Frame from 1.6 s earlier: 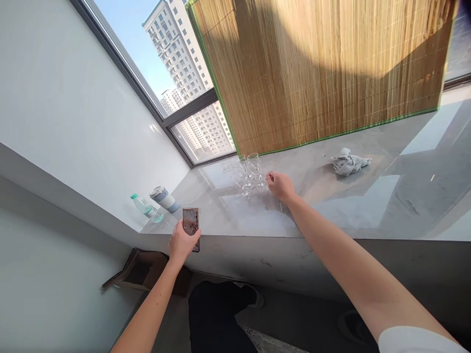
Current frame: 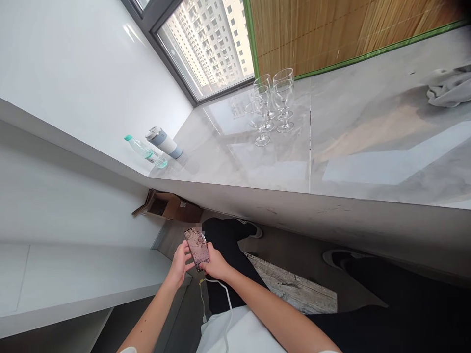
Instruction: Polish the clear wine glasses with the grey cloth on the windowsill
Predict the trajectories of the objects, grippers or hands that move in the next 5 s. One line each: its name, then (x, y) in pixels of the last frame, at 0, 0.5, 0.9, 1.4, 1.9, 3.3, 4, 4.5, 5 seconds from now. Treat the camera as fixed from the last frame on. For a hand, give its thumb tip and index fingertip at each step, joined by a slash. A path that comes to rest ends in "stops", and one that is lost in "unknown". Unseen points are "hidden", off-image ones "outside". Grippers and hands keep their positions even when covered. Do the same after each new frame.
left hand: (186, 241)/(194, 243) (187, 241)/(194, 243) (192, 246)/(191, 244) (191, 248)/(191, 245) stops

